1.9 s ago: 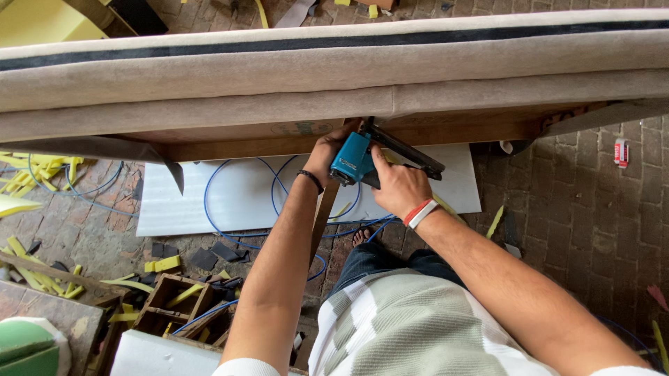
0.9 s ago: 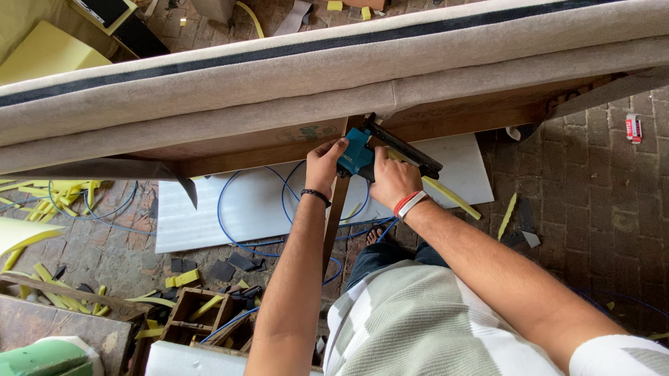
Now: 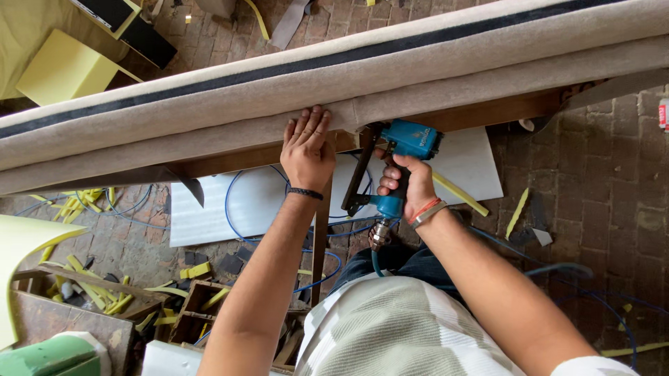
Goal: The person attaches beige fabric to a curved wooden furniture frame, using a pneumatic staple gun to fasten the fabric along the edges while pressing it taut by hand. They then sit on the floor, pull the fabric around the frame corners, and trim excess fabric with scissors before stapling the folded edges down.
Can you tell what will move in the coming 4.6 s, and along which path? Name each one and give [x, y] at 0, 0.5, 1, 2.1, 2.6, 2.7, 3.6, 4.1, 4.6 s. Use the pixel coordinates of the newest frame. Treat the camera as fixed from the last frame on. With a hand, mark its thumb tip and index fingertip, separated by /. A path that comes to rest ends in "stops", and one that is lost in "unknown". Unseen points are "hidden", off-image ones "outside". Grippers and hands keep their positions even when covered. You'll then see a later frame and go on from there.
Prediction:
blue pneumatic staple gun: [395, 162] [395, 159] [394, 160] [400, 173] [567, 184] [620, 198] outside outside outside
left hand: [320, 137]/[329, 112] [317, 138]/[331, 113] [319, 146]/[329, 111] [329, 147]/[333, 111] [483, 133]/[517, 89] [523, 132]/[567, 87] [661, 89]/outside outside outside
right hand: [396, 156]/[380, 154] [392, 151]/[381, 157] [383, 191]/[387, 167] [406, 196]/[409, 157] [536, 192]/[539, 204] [583, 203]/[584, 215] outside outside outside

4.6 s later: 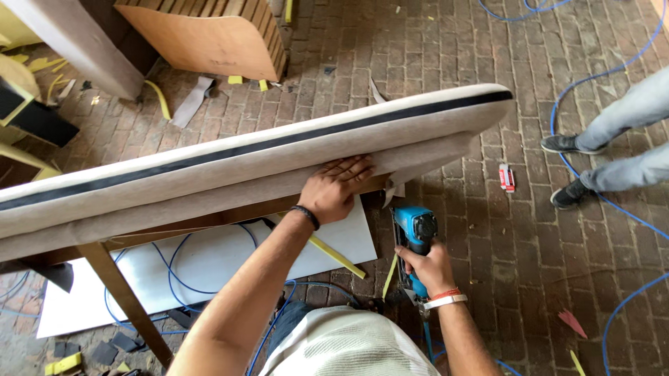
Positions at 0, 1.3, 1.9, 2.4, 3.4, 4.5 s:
blue pneumatic staple gun: [415, 239] [330, 233] [314, 264] [389, 261] [259, 251] [114, 200]
long wooden stick: [131, 308] [131, 308] [131, 308] [131, 308] [131, 308] [86, 318]
wooden furniture frame with beige fabric: [157, 198] [101, 218] [133, 218] [177, 215] [147, 210] [89, 188]
left hand: [346, 192]/[373, 168] [271, 204]/[290, 195] [250, 220]/[260, 215] [289, 227]/[298, 218] [186, 329]/[188, 318] [127, 236]/[123, 232]
right hand: [399, 248]/[406, 251] [313, 250]/[320, 256] [297, 283]/[306, 289] [370, 281]/[377, 285] [268, 271]/[273, 265] [123, 212]/[113, 199]

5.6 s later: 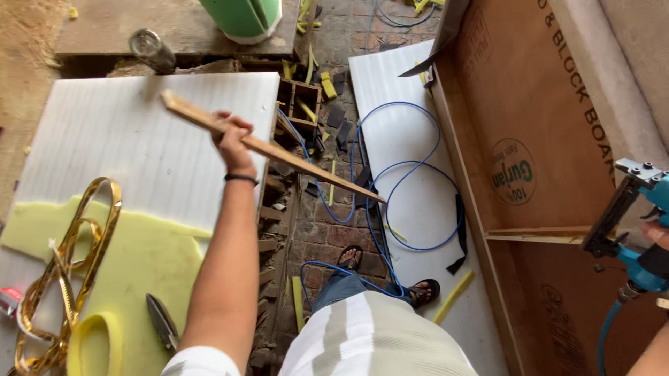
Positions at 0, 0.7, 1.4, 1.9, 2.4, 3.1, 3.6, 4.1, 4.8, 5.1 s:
blue pneumatic staple gun: [640, 219] [664, 241] [640, 226] outside outside outside outside outside outside outside
long wooden stick: [272, 151] [250, 178] [445, 241] hidden hidden hidden hidden hidden hidden hidden
wooden furniture frame with beige fabric: [554, 198] [622, 220] outside outside outside outside outside outside outside outside
left hand: [243, 130]/[231, 114] [354, 204]/[353, 196] outside outside outside outside outside outside outside unknown
right hand: [639, 226]/[648, 219] [629, 249]/[657, 223] [608, 244]/[620, 232] [665, 222]/outside outside outside outside outside outside outside

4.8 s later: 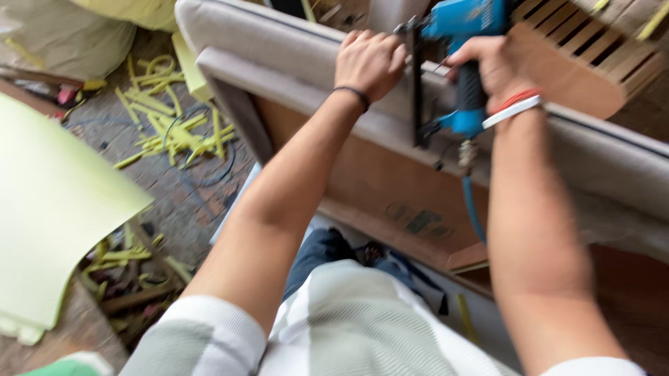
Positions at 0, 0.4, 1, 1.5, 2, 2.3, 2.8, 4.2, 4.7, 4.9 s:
blue pneumatic staple gun: [460, 57] [481, 103] [436, 320] [392, 294] [416, 274] [414, 273] [395, 298] [367, 289] [380, 259] [382, 254]
wooden furniture frame with beige fabric: [486, 204] [490, 225] [496, 256] [508, 264] [519, 256] [520, 258] [518, 259] [503, 266] stops
right hand: [460, 54]/[454, 56] [485, 64]/[485, 71] [430, 312]/[434, 306] [384, 289]/[387, 294] [413, 259]/[411, 262] [409, 262]/[408, 263] [386, 287]/[385, 294] [357, 280]/[356, 289] [368, 253]/[368, 263] [370, 248]/[370, 259]

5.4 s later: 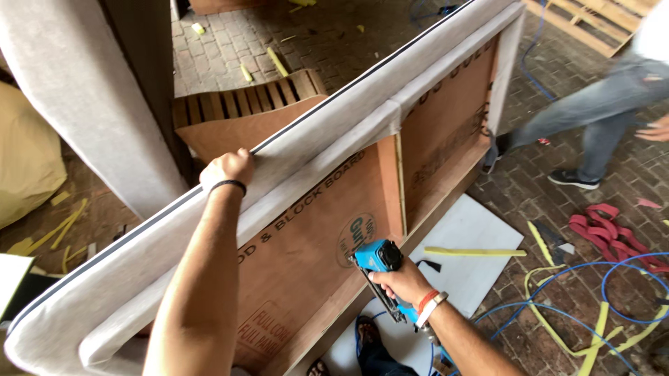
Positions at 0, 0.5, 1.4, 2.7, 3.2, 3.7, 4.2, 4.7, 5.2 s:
blue pneumatic staple gun: [380, 266] [403, 284] [397, 299] [360, 274] [338, 307] [406, 339] [453, 346] outside outside
wooden furniture frame with beige fabric: [385, 172] [385, 174] [390, 174] [396, 176] [397, 177] [397, 184] [396, 193] [398, 221] [398, 221]
left hand: [242, 149]/[234, 166] [238, 149]/[230, 167] [238, 150]/[230, 166] [259, 242]/[246, 206] [255, 247]/[248, 206] [255, 244]/[246, 204] [246, 263]/[227, 223] outside outside
right hand: [371, 275]/[379, 280] [394, 291]/[400, 296] [389, 309]/[398, 314] [347, 282]/[353, 281] [337, 312]/[323, 286] [405, 350]/[393, 320] [444, 355]/[451, 335] outside outside

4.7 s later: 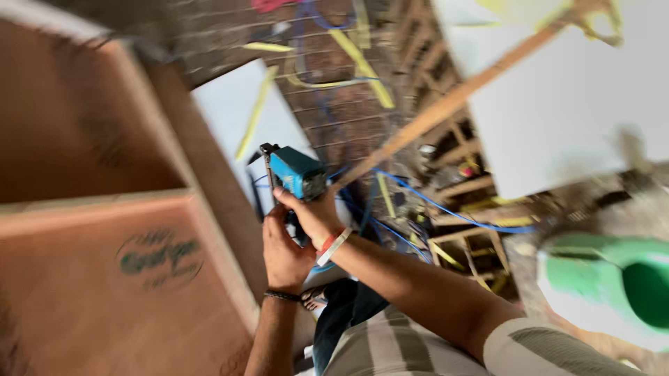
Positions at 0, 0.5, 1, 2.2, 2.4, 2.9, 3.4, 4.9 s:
blue pneumatic staple gun: [295, 180] [381, 142] [348, 99] [268, 259] [279, 331] outside outside [271, 244]
brass-handled scissors: hidden outside outside [309, 139] [287, 166] [260, 295] [285, 272] [300, 259]
left hand: [309, 232]/[288, 207] [381, 182]/[379, 164] [347, 143]/[346, 125] [309, 262]/[294, 265] [320, 318]/[305, 323] outside outside [293, 337]/[287, 366]
right hand: [280, 193]/[285, 189] [434, 152]/[429, 146] [414, 81]/[410, 76] [322, 76]/[323, 69] [302, 163]/[304, 160] [281, 283]/[281, 278] [293, 274]/[294, 269] [272, 251]/[264, 246]

